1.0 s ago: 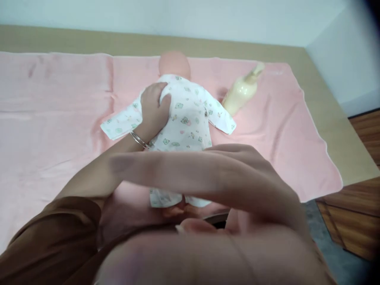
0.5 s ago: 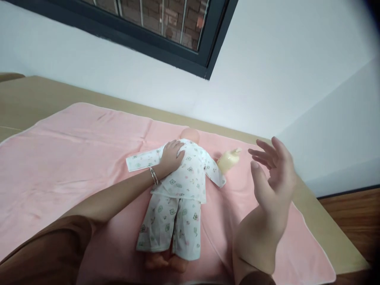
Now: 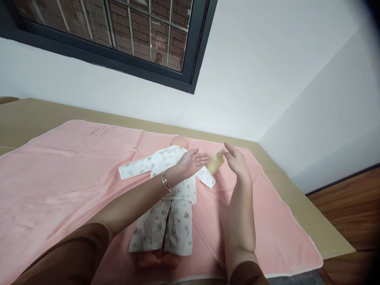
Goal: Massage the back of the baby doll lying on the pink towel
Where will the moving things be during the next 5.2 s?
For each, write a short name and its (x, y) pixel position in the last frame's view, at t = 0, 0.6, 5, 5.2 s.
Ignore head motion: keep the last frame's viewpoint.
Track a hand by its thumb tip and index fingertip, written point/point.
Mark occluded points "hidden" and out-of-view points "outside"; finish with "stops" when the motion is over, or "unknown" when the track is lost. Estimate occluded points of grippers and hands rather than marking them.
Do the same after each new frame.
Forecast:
left hand: (200, 150)/(208, 154) (202, 153)/(210, 159) (173, 158)/(192, 164) (162, 144)/(177, 145)
right hand: (226, 152)/(225, 142) (223, 154)/(218, 146) (148, 211)/(159, 168) (154, 189)/(160, 159)

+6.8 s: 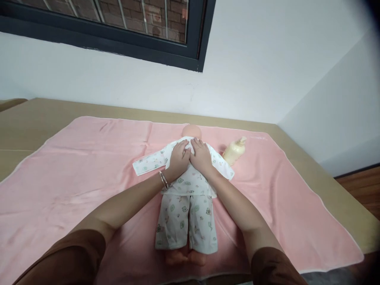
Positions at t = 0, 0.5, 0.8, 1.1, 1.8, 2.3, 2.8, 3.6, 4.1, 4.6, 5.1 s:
right hand: (189, 150)/(191, 141) (192, 155)/(190, 147) (199, 148)/(201, 142) (192, 157)/(196, 147) (194, 152)/(197, 143) (192, 153)/(195, 144) (196, 148)/(197, 143) (195, 153)/(198, 147) (194, 150)/(199, 143) (193, 152)/(198, 143) (192, 153)/(197, 146)

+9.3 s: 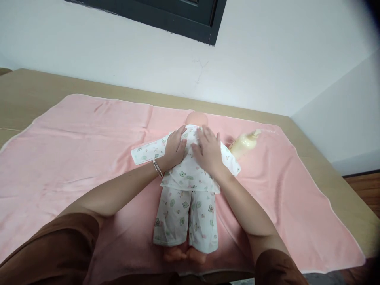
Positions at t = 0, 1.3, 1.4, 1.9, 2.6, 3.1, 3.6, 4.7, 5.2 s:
left hand: (186, 139)/(186, 127) (190, 140)/(190, 131) (190, 140)/(189, 131) (201, 133)/(196, 126) (235, 127)/(248, 135) (224, 151)/(235, 158) (180, 139)/(229, 140) (177, 132)/(213, 128) (248, 246)/(246, 168)
right hand: (195, 143)/(196, 131) (197, 139)/(203, 132) (197, 140)/(202, 132) (238, 155)/(233, 130) (255, 140)/(247, 145) (254, 136)/(248, 141) (170, 226)/(181, 179) (153, 239)/(168, 181) (140, 200)/(157, 164)

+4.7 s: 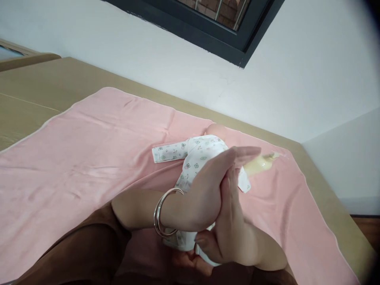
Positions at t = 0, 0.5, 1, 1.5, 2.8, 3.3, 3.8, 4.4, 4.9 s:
baby doll in white patterned pajamas: (195, 174) (195, 174) (195, 174) (205, 184) stops
left hand: (232, 147)/(264, 149) (292, 263)/(300, 192) (239, 162)/(253, 135) (212, 130)/(214, 126) (206, 139)/(211, 143) (206, 139)/(211, 141) (207, 146)/(212, 141) (214, 148)/(211, 140) (212, 148)/(210, 142)
right hand: (189, 237)/(227, 189) (166, 198)/(192, 168) (201, 241)/(224, 181) (208, 157)/(201, 153) (207, 160)/(211, 146) (208, 160)/(212, 148) (213, 153)/(223, 145) (219, 150)/(222, 143) (220, 152)/(221, 148)

